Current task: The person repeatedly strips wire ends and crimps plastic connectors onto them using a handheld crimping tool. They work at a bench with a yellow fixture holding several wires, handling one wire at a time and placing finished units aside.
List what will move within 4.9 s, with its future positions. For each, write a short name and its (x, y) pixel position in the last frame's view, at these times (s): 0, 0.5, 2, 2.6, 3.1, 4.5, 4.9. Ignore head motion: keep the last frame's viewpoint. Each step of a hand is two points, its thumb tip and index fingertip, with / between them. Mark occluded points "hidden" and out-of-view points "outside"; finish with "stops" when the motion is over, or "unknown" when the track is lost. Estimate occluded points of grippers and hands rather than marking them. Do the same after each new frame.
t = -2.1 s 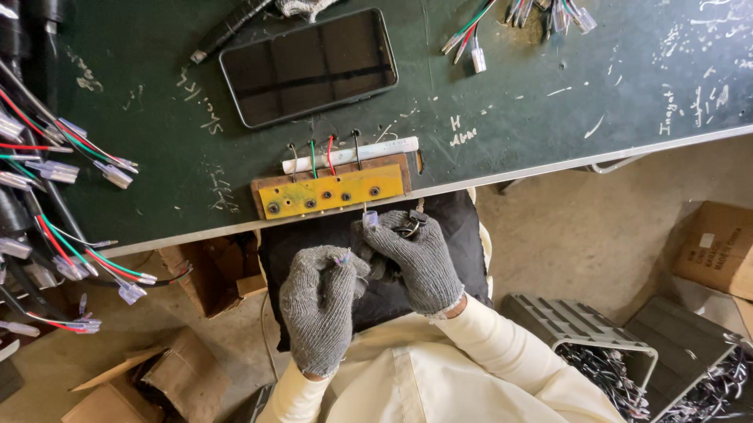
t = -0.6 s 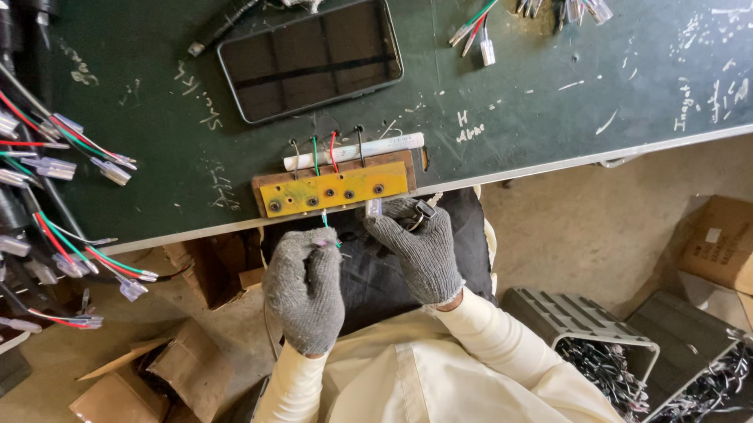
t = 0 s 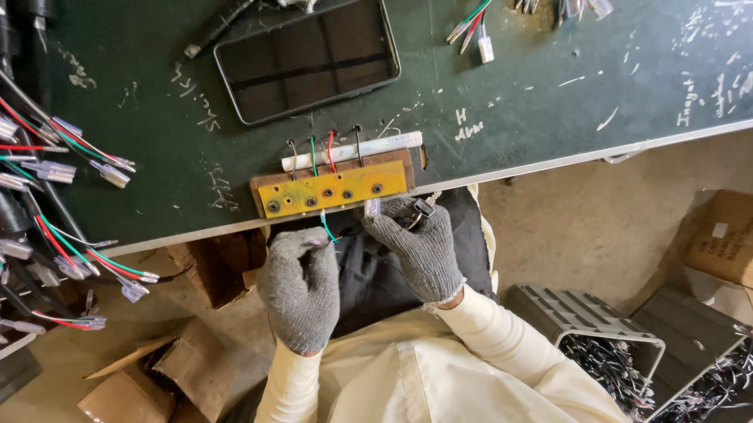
ignition switch with keys and wire harness: (402, 226) (402, 226) (402, 226) (402, 228) (410, 247) (379, 264) (371, 279)
left hand: (324, 240)/(314, 237) (322, 233)/(312, 242) (346, 224)/(334, 235) (344, 215)/(334, 219) (312, 215)/(304, 225) (387, 288)/(365, 275) (321, 293)/(325, 281)
right hand: (370, 220)/(367, 210) (373, 221)/(369, 209) (370, 220)/(367, 210) (374, 225)/(368, 215) (384, 249)/(380, 247) (361, 296)/(362, 277) (358, 295)/(351, 281)

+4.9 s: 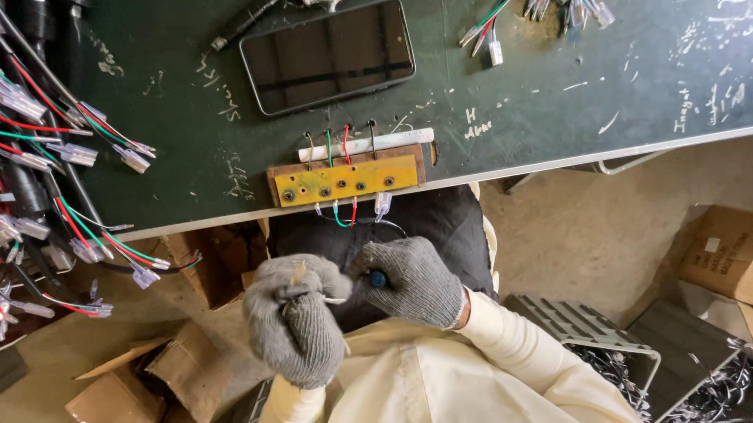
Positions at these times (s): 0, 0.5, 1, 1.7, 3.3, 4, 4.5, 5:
ignition switch with keys and wire harness: (378, 273) (387, 266) (423, 305) hidden hidden hidden hidden hidden
ignition switch with keys and wire harness: hidden hidden hidden hidden hidden (444, 292) (432, 252) (423, 258)
left hand: (331, 282)/(334, 271) (377, 281)/(366, 281) (438, 344)/(406, 280) (540, 225)/(538, 150) outside (327, 270)/(316, 254) (373, 259)/(364, 245) (377, 265)/(373, 253)
right hand: (363, 289)/(358, 276) (373, 278)/(371, 264) (415, 332)/(412, 302) (601, 229)/(630, 152) (491, 184)/(503, 144) (471, 292)/(449, 298) (403, 266)/(392, 236) (393, 268)/(395, 236)

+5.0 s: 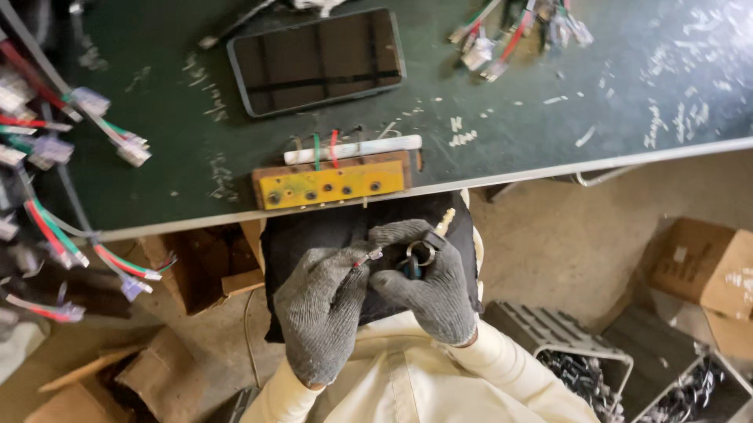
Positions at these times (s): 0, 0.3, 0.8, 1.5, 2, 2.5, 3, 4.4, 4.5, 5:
right hand: (378, 273)/(381, 240) (370, 268)/(366, 250) (371, 268)/(376, 252) (375, 264)/(380, 252) (371, 267)/(374, 255) (366, 268)/(372, 257) (371, 267)/(374, 256) stops

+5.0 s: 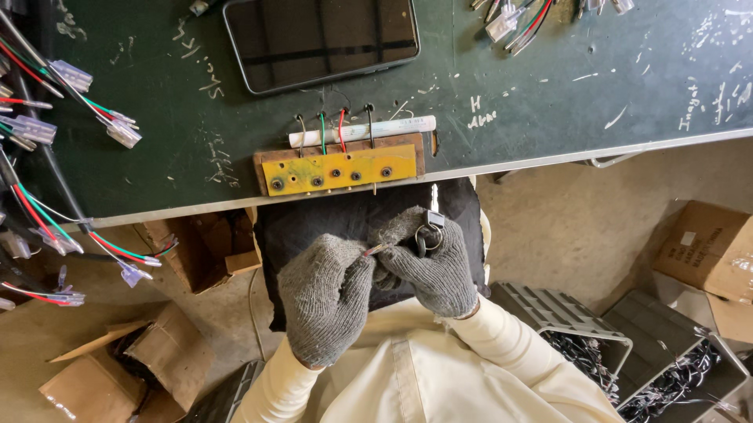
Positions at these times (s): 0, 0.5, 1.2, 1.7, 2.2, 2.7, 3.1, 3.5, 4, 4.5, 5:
ignition switch with keys and wire harness: (415, 242) (414, 243) (412, 244) (412, 245) (413, 238) (410, 227) (403, 219) stops
left hand: (369, 255)/(361, 253) (368, 253)/(360, 253) (365, 253)/(358, 253) (363, 252)/(359, 251) (352, 244)/(350, 234) (353, 241)/(352, 242) (348, 236)/(346, 238) (347, 235)/(342, 233) (322, 219)/(316, 233) (315, 214)/(310, 226) (312, 217)/(309, 226)
right hand: (380, 252)/(384, 241) (377, 255)/(381, 240) (374, 258)/(379, 243) (376, 259)/(380, 242) (399, 242)/(391, 238) (383, 215)/(375, 223) (374, 206)/(368, 212) (376, 207)/(376, 208) (375, 205)/(384, 204) (368, 209)/(373, 202) (370, 210)/(373, 201)

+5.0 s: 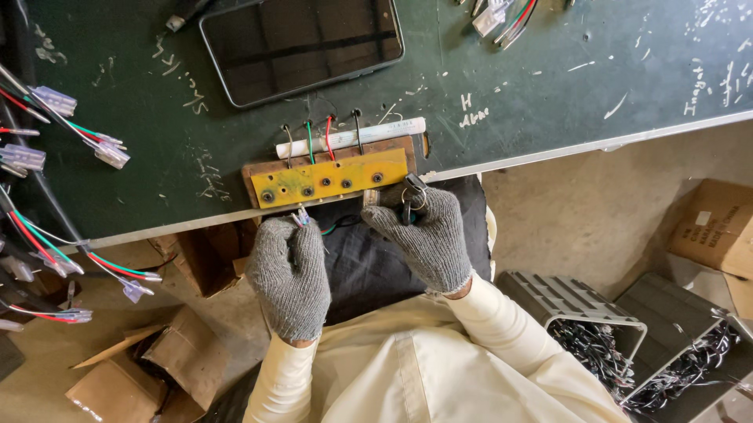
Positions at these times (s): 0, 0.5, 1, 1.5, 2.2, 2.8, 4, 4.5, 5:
ignition switch with keys and wire harness: (400, 216) (400, 217) (400, 217) (398, 216) (398, 216) (397, 213) (397, 263) (387, 284) (383, 277)
left hand: (309, 223)/(306, 233) (304, 212)/(299, 228) (311, 226)/(301, 230) (326, 220)/(316, 232) (325, 209)/(315, 219) (341, 214)/(333, 222) (382, 285)/(348, 259) (396, 302)/(380, 271) (389, 296)/(364, 299)
right hand: (367, 213)/(370, 204) (367, 215)/(370, 206) (367, 214)/(368, 207) (362, 216)/(369, 208) (364, 214)/(369, 207) (363, 214)/(367, 206) (382, 294)/(365, 241) (370, 300)/(364, 276) (363, 311)/(379, 303)

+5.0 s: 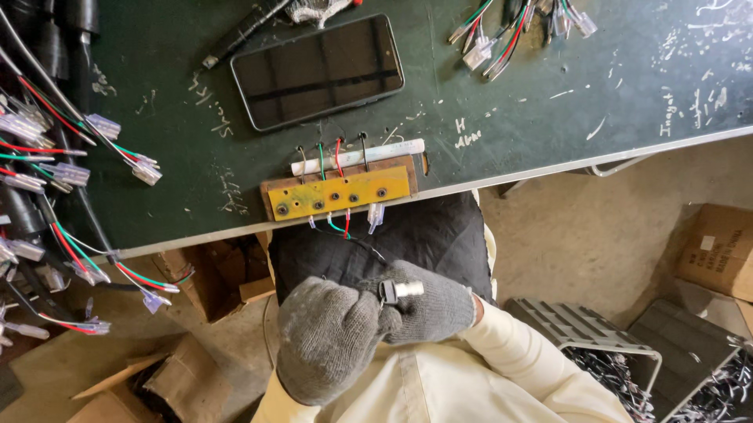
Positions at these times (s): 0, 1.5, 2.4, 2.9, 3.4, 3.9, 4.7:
left hand: (394, 306)/(370, 309) (346, 260)/(334, 263) (361, 229)/(346, 219) (360, 271)/(346, 272) (397, 300)/(378, 287) (383, 308)/(351, 271) (329, 327)/(325, 323)
right hand: (369, 324)/(384, 316) (373, 316)/(369, 306) (372, 319)/(362, 308) (379, 314)/(380, 304) (368, 323)/(362, 296) (378, 314)/(385, 300) (378, 316)/(378, 305)

